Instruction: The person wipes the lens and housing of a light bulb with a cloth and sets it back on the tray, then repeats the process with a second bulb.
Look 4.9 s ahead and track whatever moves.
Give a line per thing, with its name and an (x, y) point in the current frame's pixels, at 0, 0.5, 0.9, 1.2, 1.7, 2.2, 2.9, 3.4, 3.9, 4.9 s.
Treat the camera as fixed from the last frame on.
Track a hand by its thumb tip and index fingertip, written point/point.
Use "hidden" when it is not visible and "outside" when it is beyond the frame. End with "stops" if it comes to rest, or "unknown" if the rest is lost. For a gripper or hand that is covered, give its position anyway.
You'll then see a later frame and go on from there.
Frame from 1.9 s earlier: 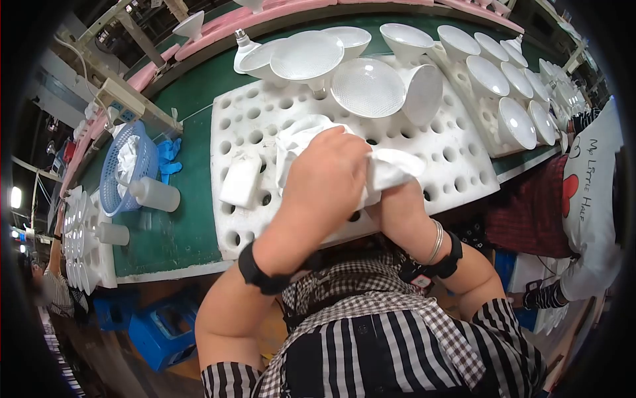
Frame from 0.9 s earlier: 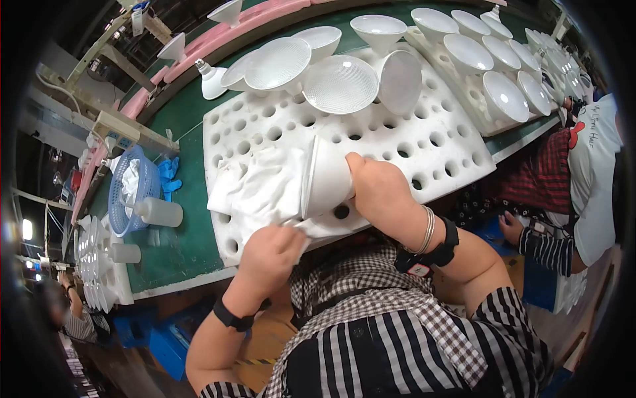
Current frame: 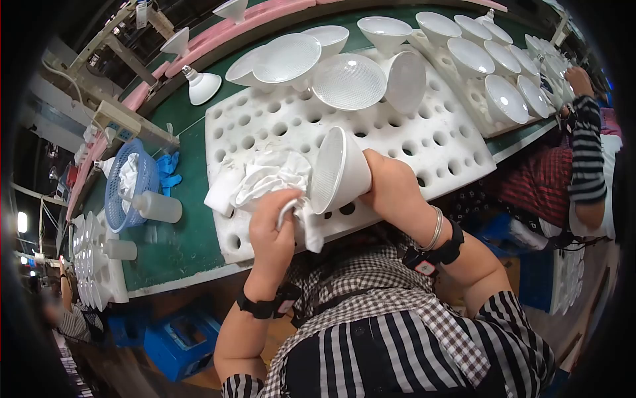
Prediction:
white reflector light bulb: (342, 170) (362, 178) (364, 182) (373, 171) (374, 176) (375, 181) (374, 218) (363, 209) (350, 187) (343, 187)
white wiping cloth: (275, 183) (275, 166) (275, 166) (285, 164) (351, 158) (276, 156) (267, 163) stops
left hand: (287, 213)/(294, 193) (350, 213)/(336, 154) (337, 206)/(329, 149) (288, 173)/(274, 145) (402, 222)/(420, 174) (280, 163)/(269, 130) (332, 189)/(339, 170) (368, 215)/(342, 155) (360, 215)/(338, 147) (330, 170)/(314, 129)
right hand: (357, 186)/(362, 167) (352, 193)/(352, 162) (356, 199)/(353, 165) (358, 191)/(356, 150) (369, 181)/(359, 162) (363, 194)/(359, 154) (356, 206)/(350, 193) (359, 198)/(362, 185) (355, 198)/(351, 182) (357, 181)/(360, 172)

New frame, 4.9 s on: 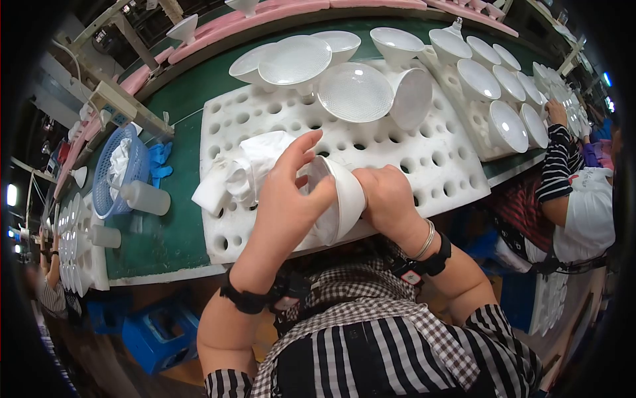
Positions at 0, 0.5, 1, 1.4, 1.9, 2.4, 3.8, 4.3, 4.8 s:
white reflector light bulb: (339, 200) (342, 203) (353, 205) (341, 202) (343, 203) (352, 189) stops
left hand: (329, 182)/(316, 137) (336, 198)/(325, 146) (349, 238)/(364, 158) (341, 224)/(326, 148) (340, 223)/(336, 152) (341, 225)/(331, 155) (342, 213)/(334, 150) (340, 220)/(336, 156) (355, 193)/(341, 139)
right hand: (353, 194)/(356, 186) (358, 193)/(362, 189) (360, 209)/(357, 193) (354, 206)/(357, 188) (356, 211)/(357, 189) (361, 198)/(364, 170) (362, 200)/(365, 168) (362, 198)/(367, 170) (360, 202)/(366, 170)

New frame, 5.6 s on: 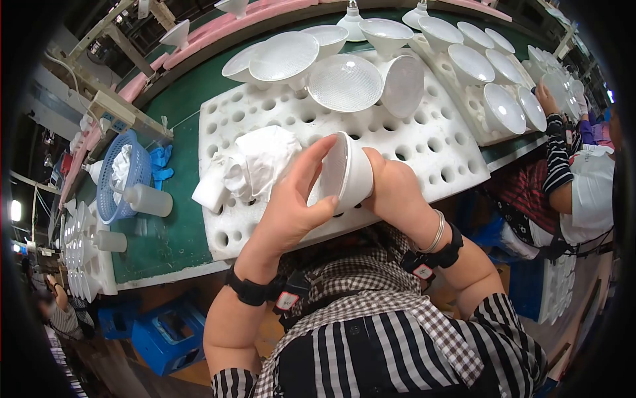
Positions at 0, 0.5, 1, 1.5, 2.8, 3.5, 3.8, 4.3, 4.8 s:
white wiping cloth: (259, 161) (259, 161) (259, 161) (259, 161) (259, 161) (273, 155) (308, 145) (329, 175) (322, 168)
left hand: (334, 201)/(330, 138) (335, 188)/(328, 130) (333, 191)/(324, 133) (326, 201)/(319, 144) (344, 169)/(331, 134) (277, 167)/(267, 130) (306, 155)/(314, 121) (316, 227)/(332, 214) (325, 212)/(327, 165)

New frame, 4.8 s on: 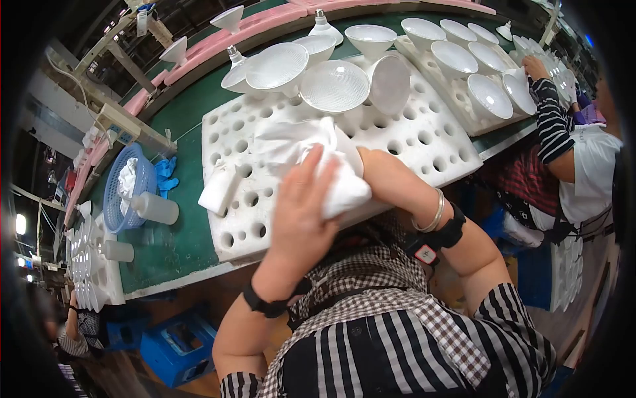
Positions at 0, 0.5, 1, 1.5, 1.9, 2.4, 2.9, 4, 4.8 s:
white reflector light bulb: (343, 162) (344, 177) (354, 198) (354, 190) (354, 183) (347, 196) (340, 209) (324, 177) (322, 179)
white wiping cloth: (316, 161) (294, 167) (312, 152) (358, 160) (298, 152) (327, 165) (314, 159) (289, 141) (289, 141)
left hand: (322, 203)/(320, 156) (303, 173)/(300, 152) (318, 156)/(318, 152) (374, 214)/(397, 169) (302, 157)/(307, 154) (349, 212)/(347, 177) (298, 155)/(308, 160) (320, 206)/(304, 145) (310, 206)/(302, 147)
right hand: (351, 192)/(348, 164) (357, 204)/(347, 173) (349, 208)/(346, 179) (346, 205)/(335, 173) (344, 208)/(338, 171) (343, 194)/(335, 170) (344, 198)/(342, 188) (336, 185)/(336, 168) (342, 183)/(337, 170)

